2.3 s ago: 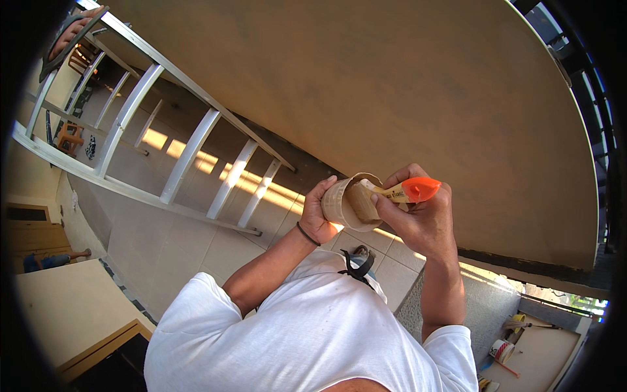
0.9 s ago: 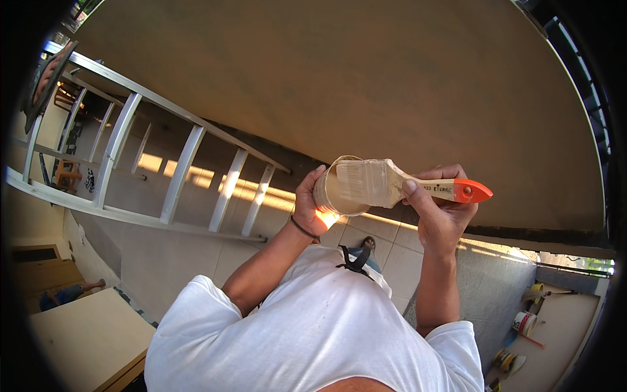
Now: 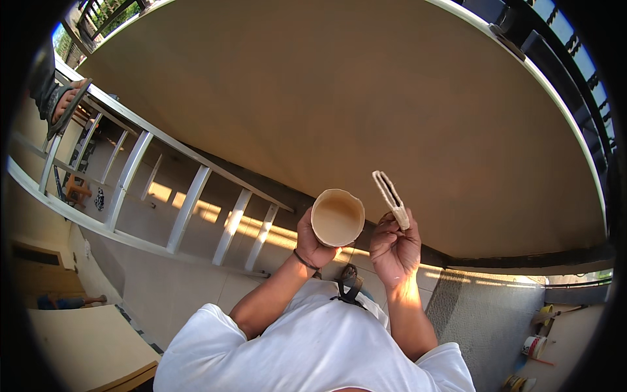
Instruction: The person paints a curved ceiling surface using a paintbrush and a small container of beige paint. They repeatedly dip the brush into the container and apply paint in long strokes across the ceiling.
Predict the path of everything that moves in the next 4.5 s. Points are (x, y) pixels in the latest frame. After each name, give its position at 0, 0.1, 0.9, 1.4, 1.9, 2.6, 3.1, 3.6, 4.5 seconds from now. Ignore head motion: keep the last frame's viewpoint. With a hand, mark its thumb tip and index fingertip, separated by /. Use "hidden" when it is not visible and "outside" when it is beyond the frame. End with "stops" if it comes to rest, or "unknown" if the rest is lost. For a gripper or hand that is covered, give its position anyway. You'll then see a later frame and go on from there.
paintbrush with orange-tipped handle: (395, 204) (438, 161) (448, 98) (441, 77) (530, 126) (532, 122) (452, 130) (502, 181) (547, 222)
small plastic cup of beige paint: (337, 218) (332, 219) (291, 225) (256, 214) (249, 214) (263, 214) (261, 227) (242, 229) (265, 229)
left hand: (311, 206)/(338, 203) (316, 207)/(341, 203) (281, 208)/(308, 208) (250, 197)/(275, 199) (245, 198)/(269, 199) (262, 198)/(285, 200) (264, 210)/(289, 210) (251, 209)/(275, 212) (276, 212)/(298, 214)
right hand: (413, 211)/(404, 207) (457, 181)/(450, 169) (451, 106)/(464, 104) (430, 76)/(436, 66) (533, 121)/(538, 126) (535, 128)/(542, 131) (440, 131)/(449, 127) (496, 182)/(502, 184) (545, 209)/(547, 212)

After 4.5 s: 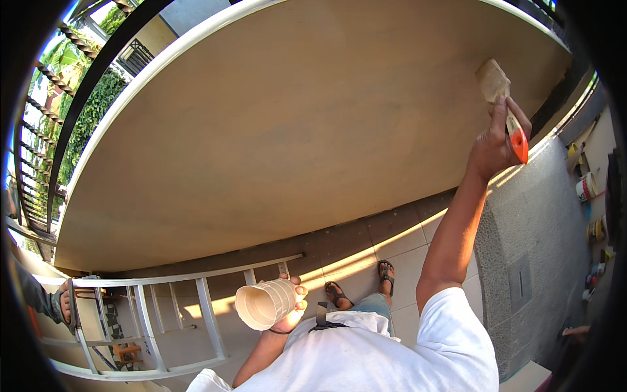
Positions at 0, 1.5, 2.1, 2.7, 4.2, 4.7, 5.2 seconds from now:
paintbrush with orange-tipped handle: (505, 105) (465, 135) (264, 191) (450, 134) (380, 123) (379, 109) (223, 172)
small plastic cup of beige paint: (265, 304) (260, 314) (250, 318) (264, 311) (255, 317) stops
left hand: (264, 285)/(281, 275) (258, 289)/(279, 284) (247, 296)/(266, 290) (259, 289)/(279, 283) (247, 303)/(263, 292) stops
right hand: (492, 96)/(496, 96) (454, 136)/(459, 135) (273, 199)/(268, 196) (439, 135)/(445, 134) (365, 125)/(369, 124) (372, 115)/(379, 113) (234, 174)/(226, 174)

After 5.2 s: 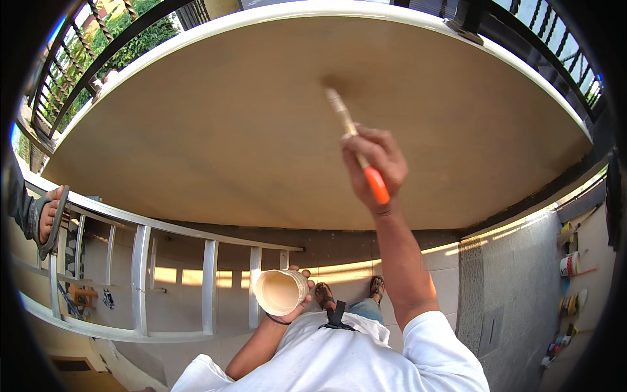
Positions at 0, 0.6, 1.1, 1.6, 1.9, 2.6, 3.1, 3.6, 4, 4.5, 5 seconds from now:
paintbrush with orange-tipped handle: (352, 132) (433, 191) (436, 236) (438, 264) (446, 258) (401, 252) (395, 252) (411, 260) (420, 255) (412, 255) (418, 137)
small plastic cup of beige paint: (280, 292) (299, 277) (332, 266) (364, 263) (369, 258) (371, 258) (368, 257) (366, 258) (364, 261) (360, 265) (333, 256)
left hand: (270, 276)/(293, 268) (277, 268)/(301, 261) (310, 258)/(328, 251) (343, 250)/(365, 243) (348, 243)/(370, 238) (347, 242)/(370, 238) (344, 241)/(366, 238) (341, 243)/(363, 240) (342, 251)/(363, 242) (337, 257)/(359, 246) (308, 250)/(335, 239)
right hand: (357, 139)/(359, 135) (460, 197)/(453, 194) (458, 233)/(460, 224) (435, 267)/(446, 257) (444, 254)/(454, 247) (395, 253)/(401, 245) (387, 254)/(394, 246) (408, 255)/(416, 251) (426, 247)/(430, 244) (432, 239)/(426, 242) (443, 151)/(437, 140)

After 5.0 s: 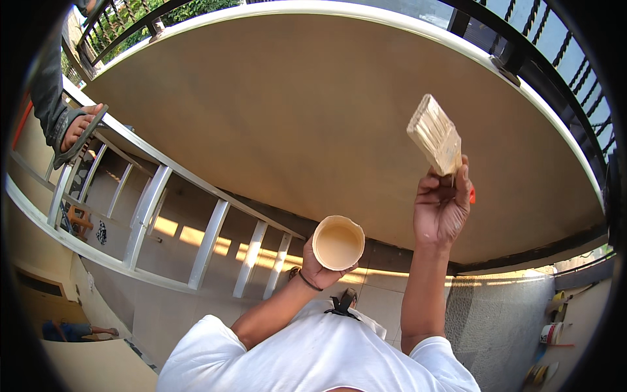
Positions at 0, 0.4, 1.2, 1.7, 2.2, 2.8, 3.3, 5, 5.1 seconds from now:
paintbrush with orange-tipped handle: (446, 152) (379, 70) (449, 118) (212, 61) (417, 97) (188, 63) (393, 76) (387, 120) (411, 126)
small plastic cup of beige paint: (338, 243) (297, 236) (268, 241) (243, 245) (256, 250) (225, 264) (255, 257) (244, 245) (244, 245)
left hand: (317, 230)/(345, 228) (277, 222)/(303, 220) (257, 225)/(275, 222) (233, 231)/(254, 226) (241, 232)/(269, 229) (216, 251)/(232, 240) (246, 237)/(267, 232) (245, 223)/(266, 223) (246, 223)/(267, 223)
right hand: (464, 170)/(462, 160) (374, 75)/(384, 73) (440, 110)/(447, 109) (206, 74)/(202, 68) (406, 91)/(403, 87) (190, 72)/(184, 69) (390, 80)/(393, 77) (378, 130)/(378, 124) (402, 137)/(403, 132)

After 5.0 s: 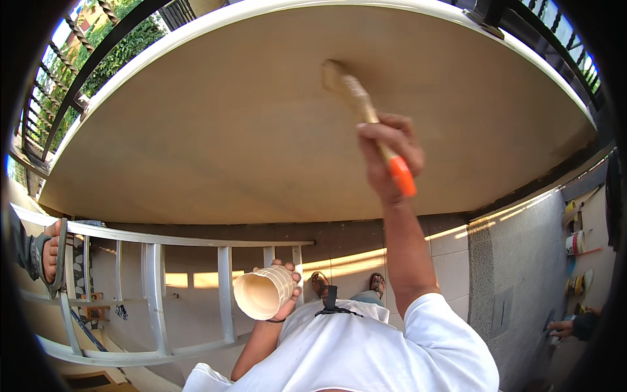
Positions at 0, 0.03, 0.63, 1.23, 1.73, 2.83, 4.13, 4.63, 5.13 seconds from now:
paintbrush with orange-tipped handle: (369, 120) (398, 117) (291, 148) (419, 145) (418, 155) (473, 237) (443, 244) (425, 239) (494, 171)
small plastic cup of beige paint: (264, 293) (264, 292) (269, 285) (256, 294) (268, 292) (373, 244) (383, 246) (378, 242) (366, 260)
left hand: (254, 271)/(275, 263) (256, 269)/(277, 262) (260, 271)/(283, 259) (248, 279)/(269, 267) (262, 272)/(284, 265) (351, 234)/(372, 230) (361, 228)/(378, 224) (357, 230)/(377, 223) (357, 244)/(382, 237)
right hand: (361, 133)/(361, 129) (390, 131)/(392, 128) (296, 166)/(292, 154) (408, 149)/(410, 142) (411, 162)/(412, 159) (469, 239)/(481, 228) (438, 242)/(448, 234) (450, 233)/(445, 233) (496, 178)/(501, 173)

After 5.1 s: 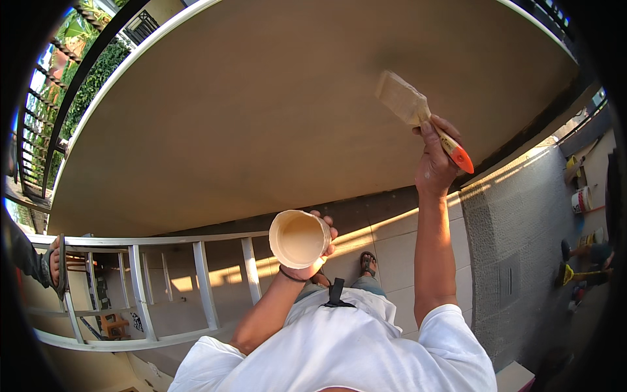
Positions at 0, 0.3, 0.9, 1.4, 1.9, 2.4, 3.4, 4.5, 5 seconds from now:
paintbrush with orange-tipped handle: (424, 119) (480, 119) (427, 116) (338, 126) (489, 107) (335, 103) (529, 106) (406, 127) (511, 76)
small plastic cup of beige paint: (300, 238) (294, 267) (295, 279) (278, 281) (271, 284) (265, 282) (315, 277) (330, 262) (312, 256)
left hand: (287, 222)/(315, 213) (287, 239)/(314, 234) (292, 250)/(319, 245) (276, 252)/(302, 250) (268, 258)/(293, 256) (261, 255)/(285, 252) (310, 249)/(338, 247) (325, 231)/(354, 232) (311, 228)/(336, 229)
right hand: (428, 127)/(435, 120) (471, 119)/(475, 117) (423, 122)/(430, 118) (342, 136)/(345, 123) (478, 100)/(482, 98) (332, 110)/(333, 106) (522, 99)/(524, 99) (408, 134)/(413, 123) (502, 74)/(507, 72)

